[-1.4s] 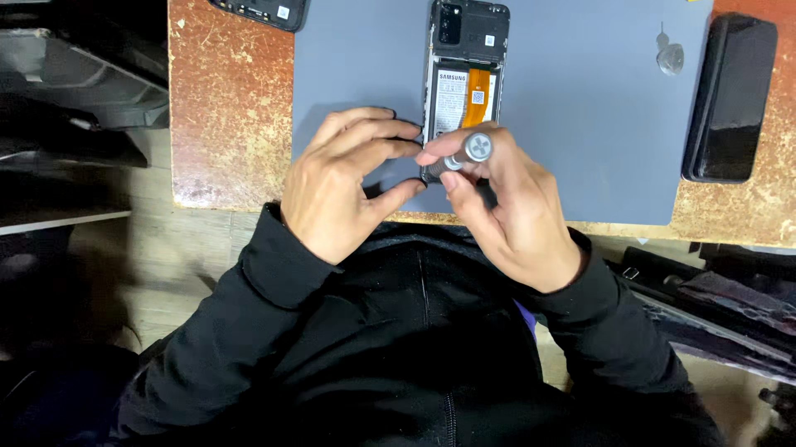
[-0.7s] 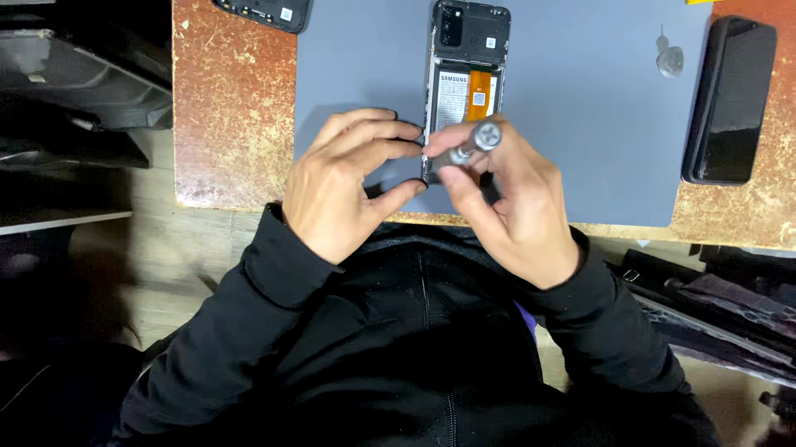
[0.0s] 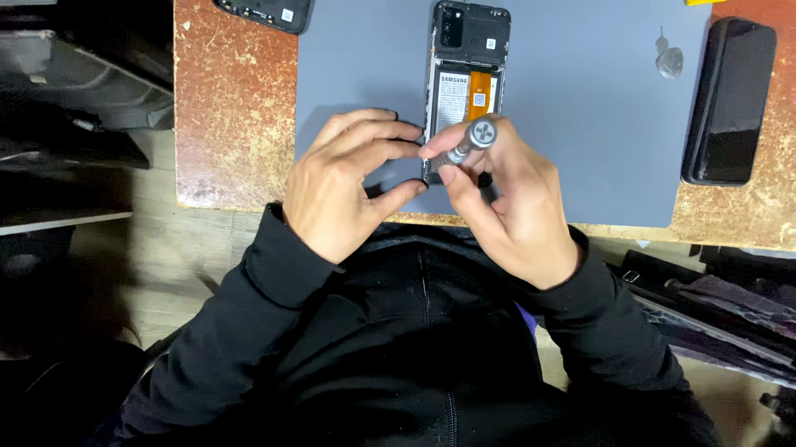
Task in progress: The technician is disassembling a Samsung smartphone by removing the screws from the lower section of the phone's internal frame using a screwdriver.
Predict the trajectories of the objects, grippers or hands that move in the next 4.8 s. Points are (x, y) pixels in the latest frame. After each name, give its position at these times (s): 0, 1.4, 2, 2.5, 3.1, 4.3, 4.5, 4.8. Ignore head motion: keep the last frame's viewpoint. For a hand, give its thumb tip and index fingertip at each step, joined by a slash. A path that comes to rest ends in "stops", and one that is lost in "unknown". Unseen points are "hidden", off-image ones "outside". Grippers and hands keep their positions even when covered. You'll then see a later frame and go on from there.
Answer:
silver precision screwdriver: (463, 150) (459, 149) (462, 164) (482, 147) (486, 150) (474, 162) (468, 164) (471, 153)
left hand: (425, 183)/(418, 153) (424, 183)/(418, 151) (428, 183)/(419, 153) (426, 184)/(417, 152) (425, 182)/(417, 153) (426, 172)/(418, 171) stops
right hand: (443, 168)/(439, 148) (448, 165)/(433, 144) (431, 176)/(431, 152) (451, 156)/(447, 145) (456, 158)/(452, 147) (452, 172)/(454, 139) (439, 177)/(440, 158) (452, 166)/(453, 146)

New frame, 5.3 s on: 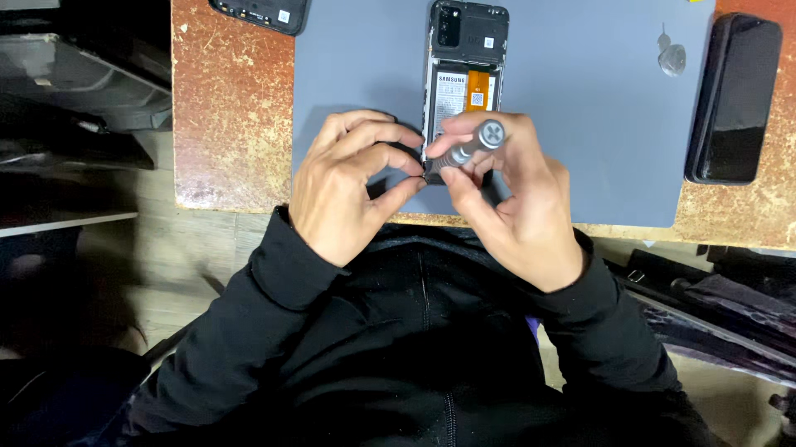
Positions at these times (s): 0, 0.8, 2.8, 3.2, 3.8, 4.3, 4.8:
silver precision screwdriver: (466, 150) (467, 150) (555, 142) (535, 161) (524, 162) (524, 163) (516, 161)
right hand: (446, 168)/(452, 140) (449, 165)/(446, 148) (519, 150)/(539, 132) (506, 163)/(522, 152) (499, 166)/(509, 152) (495, 167)/(497, 146) (496, 172)/(496, 151)

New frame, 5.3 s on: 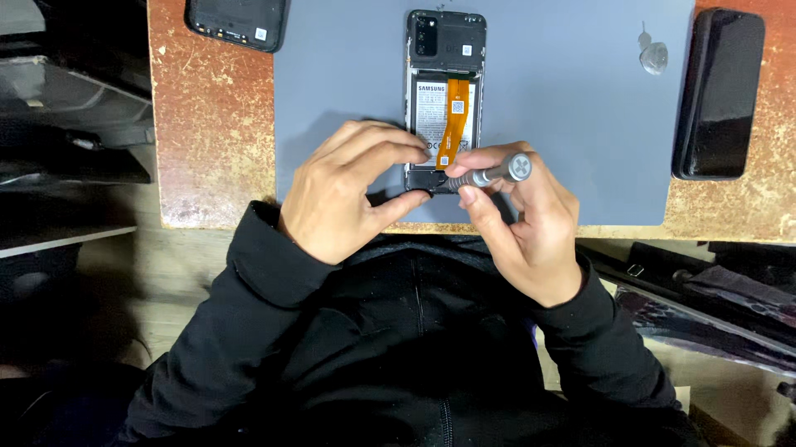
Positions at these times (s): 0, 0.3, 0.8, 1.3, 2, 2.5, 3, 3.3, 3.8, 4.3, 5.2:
silver precision screwdriver: (486, 175) (486, 176) (468, 183) (467, 183) (470, 177) (471, 175) (466, 177) (471, 184) (472, 172) (464, 182) (470, 172)
right hand: (470, 185)/(467, 165) (468, 185)/(465, 165) (458, 193)/(453, 179) (453, 195)/(449, 175) (456, 189)/(451, 166) (441, 197)/(452, 169) (444, 184)/(451, 166) (435, 193)/(450, 165) (453, 179)/(452, 160) (439, 189)/(441, 171) (454, 180)/(453, 165)

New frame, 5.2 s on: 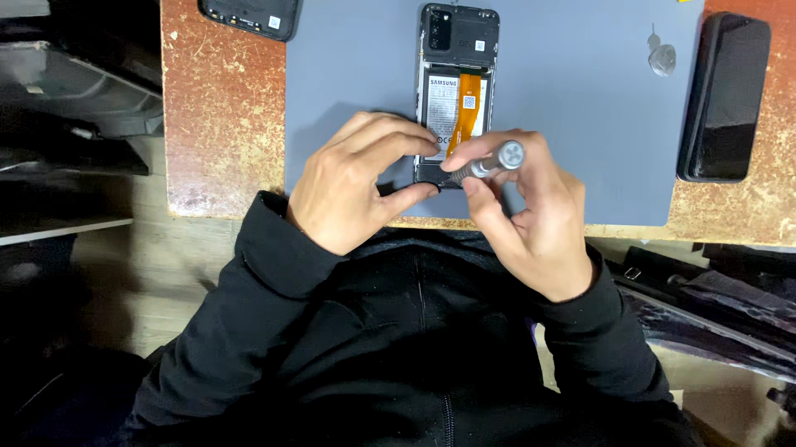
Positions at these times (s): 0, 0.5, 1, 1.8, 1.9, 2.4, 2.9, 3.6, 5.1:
silver precision screwdriver: (483, 166) (480, 171) (478, 179) (499, 160) (499, 160) (553, 148) (565, 169) (533, 212) (518, 228)
right hand: (465, 174)/(466, 159) (455, 182)/(460, 165) (448, 185)/(461, 165) (477, 165)/(475, 152) (477, 164)/(477, 151) (528, 147)/(535, 138) (548, 169)/(553, 161) (514, 208)/(531, 204) (504, 218)/(513, 207)

